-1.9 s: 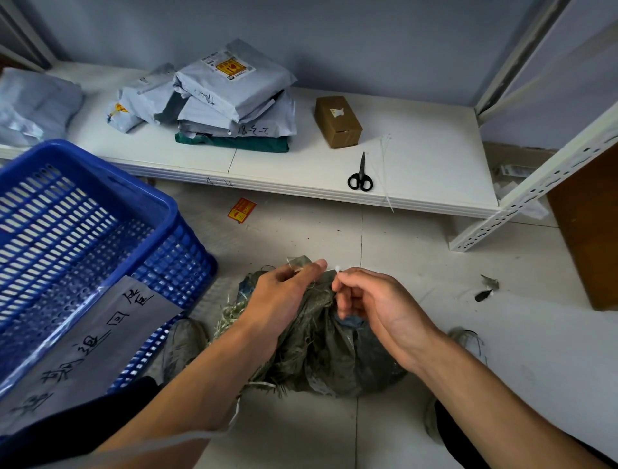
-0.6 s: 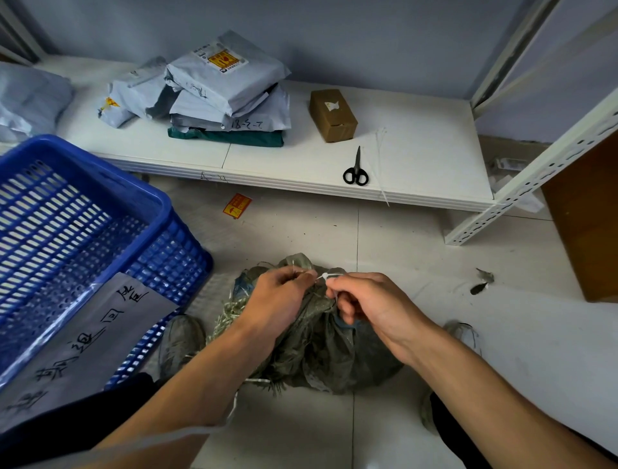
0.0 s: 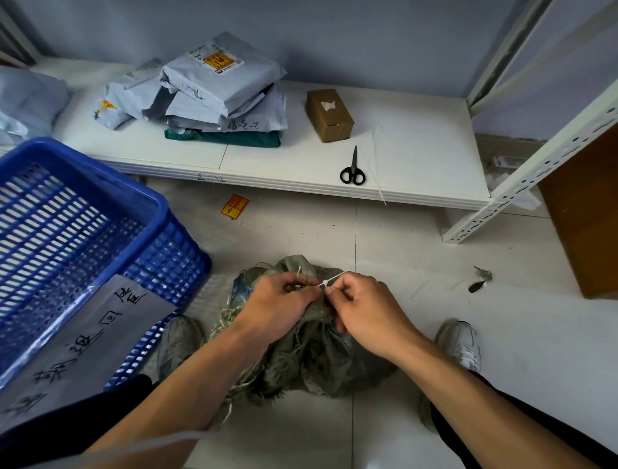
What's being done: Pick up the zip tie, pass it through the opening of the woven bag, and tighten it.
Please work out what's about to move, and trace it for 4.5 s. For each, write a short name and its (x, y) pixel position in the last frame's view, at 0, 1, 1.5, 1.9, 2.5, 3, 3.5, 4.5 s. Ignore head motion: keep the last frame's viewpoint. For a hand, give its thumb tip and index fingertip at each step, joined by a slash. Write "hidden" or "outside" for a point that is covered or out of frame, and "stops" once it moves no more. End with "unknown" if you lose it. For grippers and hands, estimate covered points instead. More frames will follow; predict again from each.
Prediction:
white zip tie: (326, 281) (323, 299) (322, 305) (322, 307) (326, 297) (324, 300) (324, 312) (320, 306)
left hand: (319, 287)/(324, 288) (328, 334)/(317, 321) (330, 303)/(323, 302) (321, 303)/(321, 305) (322, 303)/(317, 306) (321, 328)/(314, 312) (326, 318)/(322, 307) (311, 307)/(308, 306)
right hand: (327, 284)/(329, 301) (321, 294)/(322, 311) (325, 288)/(325, 310) (324, 287)/(327, 304) (351, 262)/(352, 280) (335, 266)/(337, 292) (325, 288)/(334, 321) (323, 297)/(342, 305)

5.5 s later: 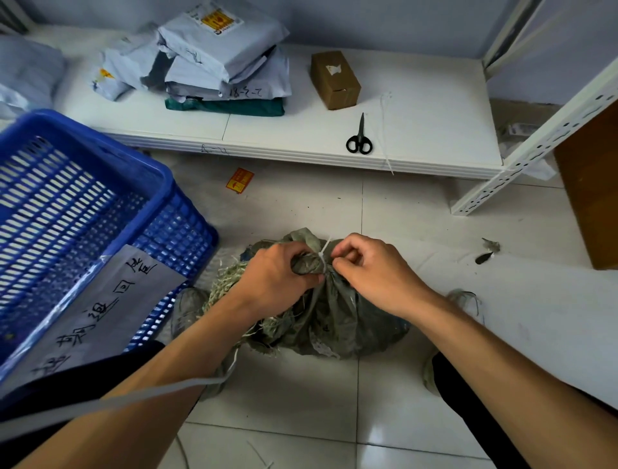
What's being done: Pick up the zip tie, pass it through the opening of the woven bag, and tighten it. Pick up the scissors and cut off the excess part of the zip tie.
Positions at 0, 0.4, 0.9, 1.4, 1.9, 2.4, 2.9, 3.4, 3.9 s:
green woven bag: (314, 305) (313, 306) (311, 298) (306, 289) (306, 270) (302, 264) (305, 284) (306, 304) (291, 298)
white zip tie: (323, 254) (329, 248) (335, 248) (323, 227) (317, 195) (317, 195) (326, 200) (335, 209) (328, 205)
black-handled scissors: (360, 137) (360, 137) (360, 137) (360, 137) (355, 134) (361, 140) (402, 175) (345, 260) (322, 262)
left hand: (323, 275)/(316, 262) (331, 270)/(322, 249) (316, 256)/(321, 278) (320, 230)/(314, 248) (302, 224)/(319, 242) (303, 225)/(321, 242) (313, 206)/(322, 242) (312, 229)/(337, 251) (315, 217)/(317, 240)
right hand: (333, 258)/(329, 255) (328, 242)/(327, 257) (337, 235)/(329, 259) (359, 182)/(342, 201) (349, 156)/(352, 150) (361, 156)/(360, 156) (423, 176)/(425, 166) (367, 273)/(362, 251) (328, 254)/(336, 251)

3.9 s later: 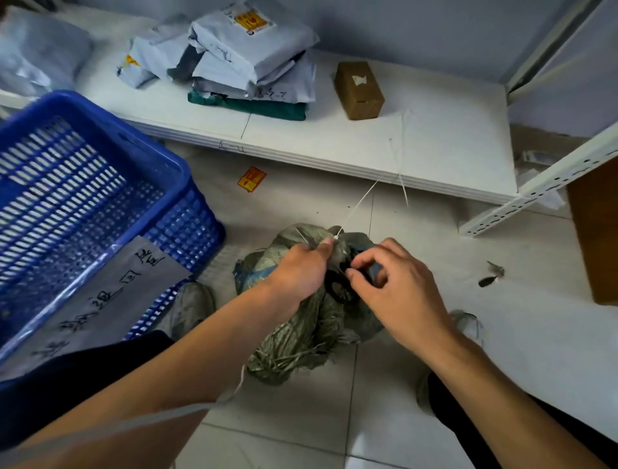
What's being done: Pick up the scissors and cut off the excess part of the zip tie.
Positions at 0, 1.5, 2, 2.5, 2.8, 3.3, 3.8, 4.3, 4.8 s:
white zip tie: (348, 219) (340, 230) (331, 227) (335, 238) (334, 239) stops
black-handled scissors: (340, 278) (361, 269) (366, 275) (354, 265) (348, 264) stops
left hand: (334, 230)/(332, 252) (336, 258)/(346, 275) (322, 247)/(327, 268) (329, 258)/(327, 273) (329, 258)/(326, 272) (329, 258)/(324, 271) (329, 259)/(325, 273) (333, 265)/(328, 275) (328, 261)/(325, 273)
right hand: (346, 269)/(353, 267) (355, 281)/(381, 298) (358, 279)/(378, 306) (345, 264)/(355, 297) (340, 262)/(350, 293) (340, 266)/(349, 294) (341, 263)/(350, 292) (340, 260)/(348, 289) (339, 261)/(350, 294)

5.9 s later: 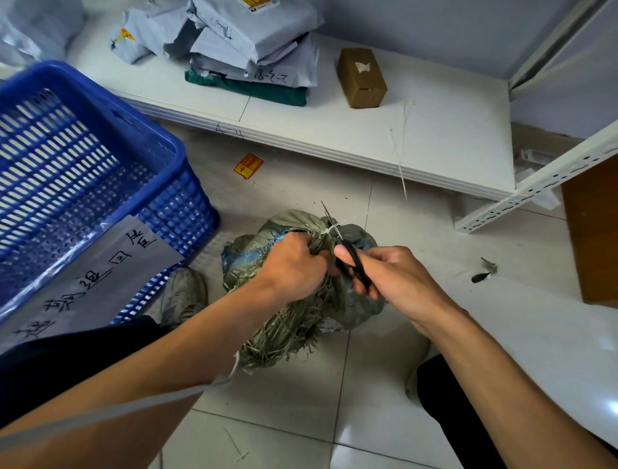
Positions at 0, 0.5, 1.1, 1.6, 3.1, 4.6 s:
green woven bag: (297, 295) (298, 294) (296, 293) (298, 293) (295, 293) (309, 265)
white zip tie: (329, 228) (328, 227) (324, 228) (325, 228) (322, 222) (311, 194)
black-handled scissors: (345, 245) (344, 245) (342, 247) (346, 243) (325, 243) (359, 172)
left hand: (328, 252)/(329, 265) (326, 250)/(331, 265) (322, 252)/(328, 266) (328, 242)/(329, 267) (335, 237)/(326, 253) (319, 237)/(312, 202)
right hand: (337, 241)/(345, 278) (334, 244)/(342, 277) (331, 250)/(334, 273) (335, 247)/(343, 268) (330, 266)/(334, 265) (370, 205)/(362, 206)

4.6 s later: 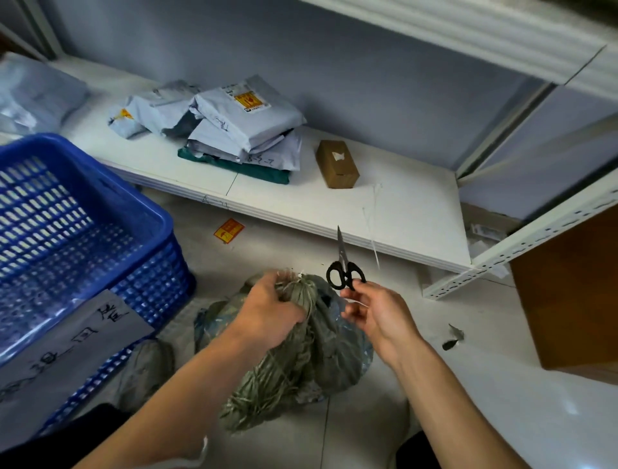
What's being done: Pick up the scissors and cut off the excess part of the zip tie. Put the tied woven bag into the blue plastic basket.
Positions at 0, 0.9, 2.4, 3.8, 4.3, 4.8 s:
green woven bag: (295, 348) (310, 330) (292, 448) outside (296, 459) (296, 444)
white zip tie: (297, 278) (308, 270) (344, 394) (317, 422) (303, 405) (313, 398)
black-handled scissors: (344, 265) (355, 227) stops
left hand: (305, 320)/(298, 284) (310, 303)/(305, 268) (342, 442)/(339, 396) (305, 442)/(300, 440) (321, 419)/(316, 417) (308, 421)/(319, 435)
right hand: (350, 286)/(343, 286) (358, 238)/(353, 237) (363, 432)/(361, 434) (327, 455)/(312, 451) (311, 461)/(312, 435) (321, 440)/(329, 367)

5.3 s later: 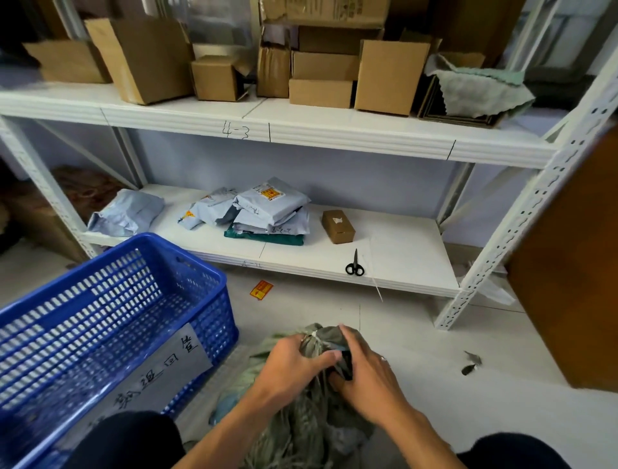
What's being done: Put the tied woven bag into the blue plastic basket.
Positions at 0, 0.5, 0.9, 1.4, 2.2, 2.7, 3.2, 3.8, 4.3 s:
green woven bag: (307, 411) (275, 394) (174, 374) outside outside outside outside (73, 358) (77, 364)
white zip tie: (315, 336) (277, 279) hidden hidden hidden hidden hidden hidden hidden
left hand: (340, 352)/(328, 360) (274, 300)/(265, 304) (129, 230)/(120, 221) outside outside outside outside (28, 330)/(48, 324) (54, 365)/(29, 367)
right hand: (326, 372)/(340, 321) (271, 323)/(282, 263) (132, 233)/(150, 242) outside outside outside outside (82, 321)/(82, 309) (85, 327)/(93, 298)

